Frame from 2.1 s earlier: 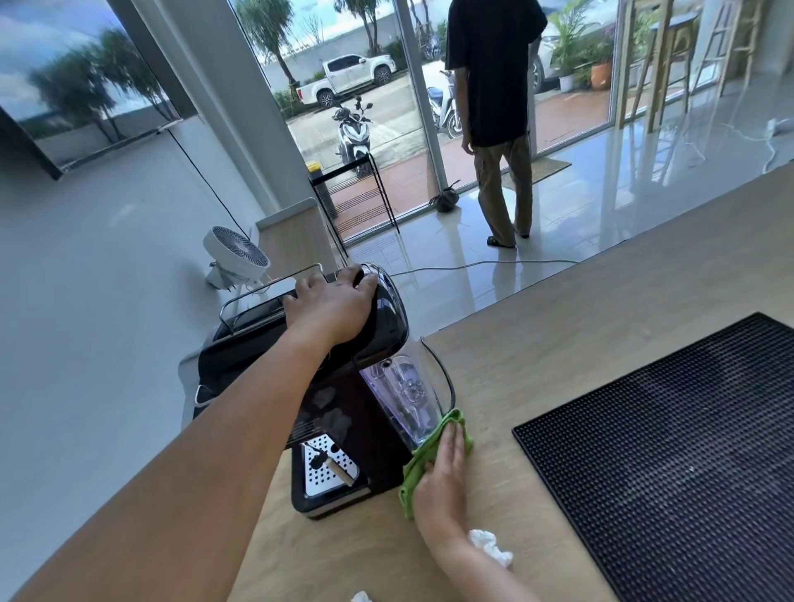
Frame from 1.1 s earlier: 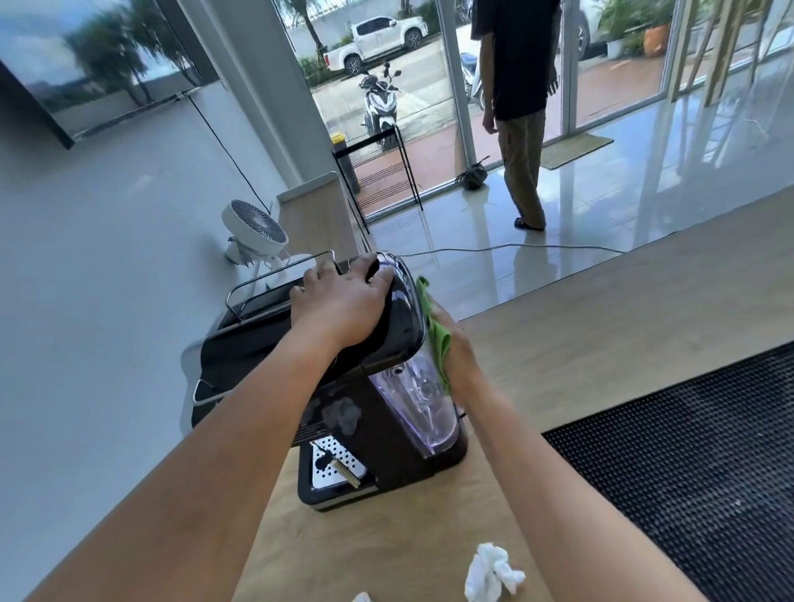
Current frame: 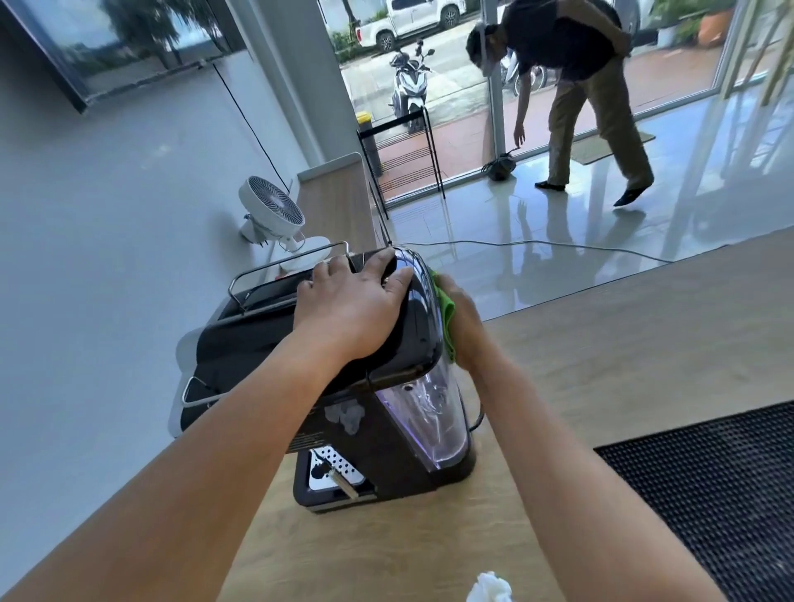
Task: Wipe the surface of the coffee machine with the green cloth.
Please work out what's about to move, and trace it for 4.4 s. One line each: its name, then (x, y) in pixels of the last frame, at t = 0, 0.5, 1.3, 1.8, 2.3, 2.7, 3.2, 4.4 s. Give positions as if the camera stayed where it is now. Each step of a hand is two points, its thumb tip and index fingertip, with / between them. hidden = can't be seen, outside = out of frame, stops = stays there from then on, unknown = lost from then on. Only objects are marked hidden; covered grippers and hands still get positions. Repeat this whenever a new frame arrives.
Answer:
green cloth: (443, 310) (460, 379) (437, 474) (428, 435) (394, 435) (402, 455) (395, 465) (361, 419)
left hand: (406, 265)/(389, 245) (408, 265)/(388, 244) (408, 266)/(388, 245) (407, 266)/(378, 232) (336, 299)/(316, 266) (335, 306)/(317, 271) (335, 307)/(315, 271) (340, 310)/(320, 276)
right hand: (430, 275)/(399, 282) (454, 354)/(436, 379) (463, 449)/(483, 428) (417, 450)/(465, 413) (422, 468)/(379, 445) (439, 489)/(388, 475) (432, 500)/(382, 483) (402, 461)/(357, 431)

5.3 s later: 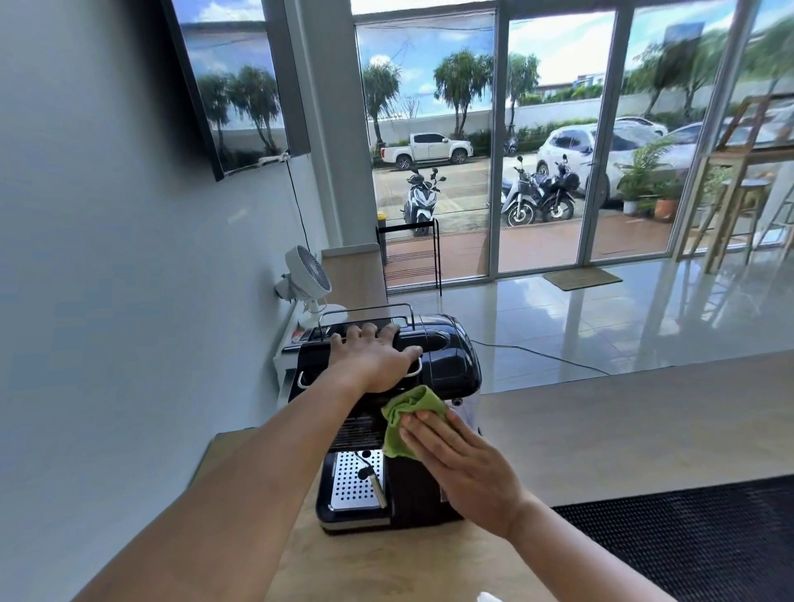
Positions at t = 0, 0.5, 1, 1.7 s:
green cloth: (408, 416) (424, 433) (457, 446) (469, 413)
right hand: (441, 450)/(408, 420) (451, 470)/(423, 432) (464, 468)/(464, 422) (490, 371)/(455, 375)

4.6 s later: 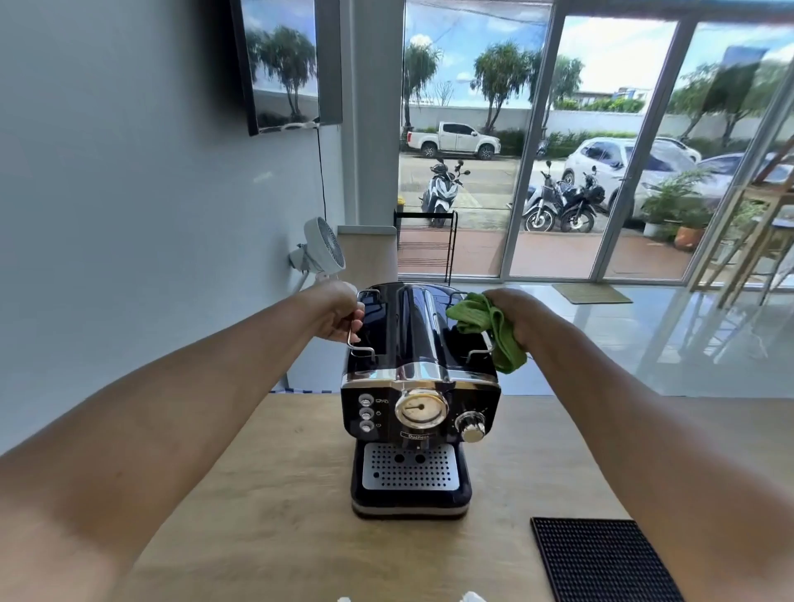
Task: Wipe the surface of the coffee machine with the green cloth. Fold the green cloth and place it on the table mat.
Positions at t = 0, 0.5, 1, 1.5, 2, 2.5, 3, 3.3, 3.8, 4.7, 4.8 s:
green cloth: (489, 326) (519, 365) (594, 460) (696, 566) outside outside outside outside outside outside outside
left hand: (349, 306)/(364, 311) (390, 303)/(389, 290) (558, 404)/(538, 401) (611, 473)/(645, 452) outside/(669, 548) outside (572, 601)/(600, 566) outside/(599, 598) outside/(593, 591) outside outside
right hand: (482, 306)/(484, 311) (486, 332)/(496, 344) (599, 399)/(576, 397) (676, 498)/(660, 475) outside/(702, 588) outside outside/(782, 572) outside outside outside outside

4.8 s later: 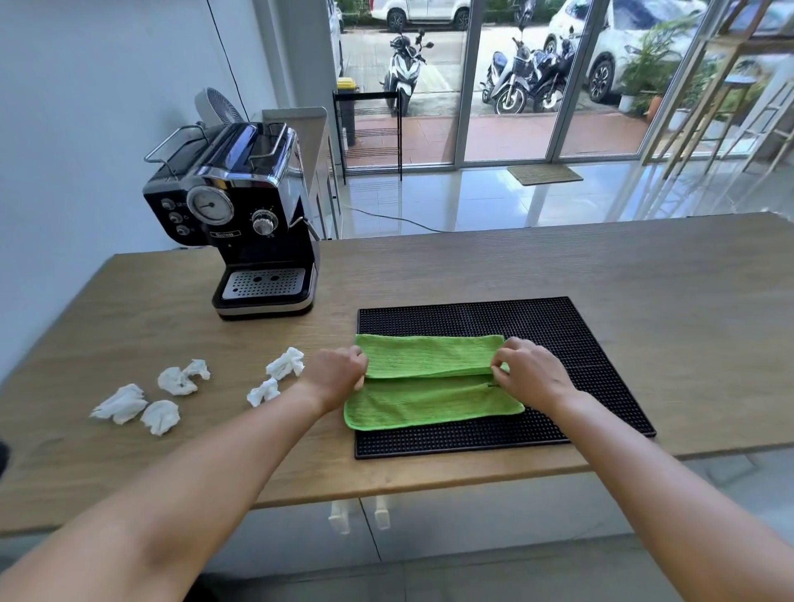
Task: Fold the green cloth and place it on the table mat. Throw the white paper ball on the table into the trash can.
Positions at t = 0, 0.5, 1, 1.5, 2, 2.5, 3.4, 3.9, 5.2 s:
green cloth: (431, 380) (432, 387) (432, 383) (433, 337) (424, 358) (414, 341) (408, 383) stops
crumpled white paper balls: (154, 397) (154, 397) (154, 397) (154, 397) (154, 397) (154, 397) (154, 397) (167, 396) outside
crumpled white paper balls: (275, 376) (275, 376) (275, 376) (275, 376) (275, 376) (275, 376) (275, 376) (271, 390) outside
left hand: (360, 371)/(357, 367) (367, 359)/(365, 349) (360, 344)/(358, 343) (361, 303)/(362, 296) (424, 315)/(423, 304) (410, 309)/(420, 287) (325, 351)/(343, 335) (168, 438)/(176, 367) outside
right hand: (493, 364)/(494, 366) (499, 353)/(505, 345) (492, 345)/(500, 348) (501, 311)/(505, 312) (438, 312)/(429, 320) (453, 310)/(449, 308) (415, 352)/(427, 324) (252, 418)/(257, 355) outside

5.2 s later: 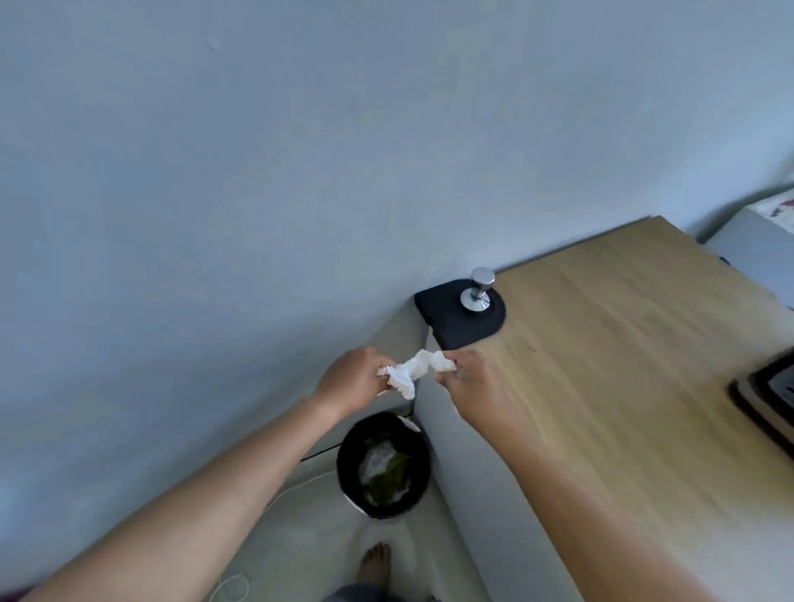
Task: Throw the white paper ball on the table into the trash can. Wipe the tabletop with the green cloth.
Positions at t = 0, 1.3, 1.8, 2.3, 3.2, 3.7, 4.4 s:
green cloth: outside outside outside outside outside outside (744, 528)
crumpled white paper balls: (397, 379) (378, 466) stops
crumpled white paper balls: (431, 362) (391, 471) stops
left hand: (395, 381)/(396, 376) (369, 443)/(376, 440) (445, 395)/(449, 396) outside outside outside (624, 385)/(626, 358)
right hand: (438, 375)/(435, 375) (417, 438)/(406, 432) (467, 407)/(455, 401) outside outside outside (693, 487)/(751, 479)

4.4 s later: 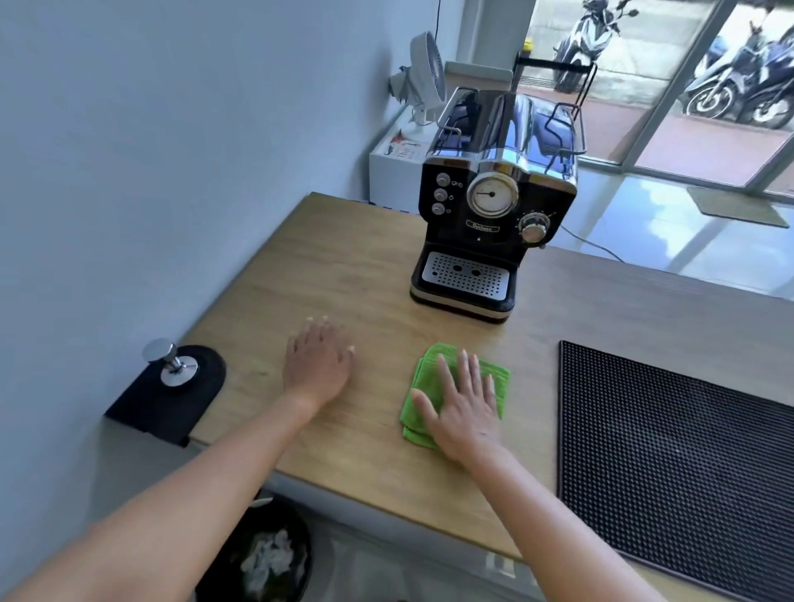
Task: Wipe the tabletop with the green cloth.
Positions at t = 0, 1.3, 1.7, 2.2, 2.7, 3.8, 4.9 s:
green cloth: (449, 392) (325, 352) (336, 272) (342, 246) (346, 240) (360, 304) (462, 427)
left hand: (347, 348)/(339, 324) (270, 326)/(249, 306) (267, 309)/(243, 292) (266, 307)/(244, 288) (264, 304)/(241, 285) (263, 320)/(249, 299) (366, 350)/(359, 326)
right hand: (418, 388)/(445, 351) (304, 383)/(298, 351) (316, 281)/(329, 260) (322, 257)/(335, 238) (326, 250)/(338, 230) (345, 320)/(348, 294) (442, 455)/(438, 410)

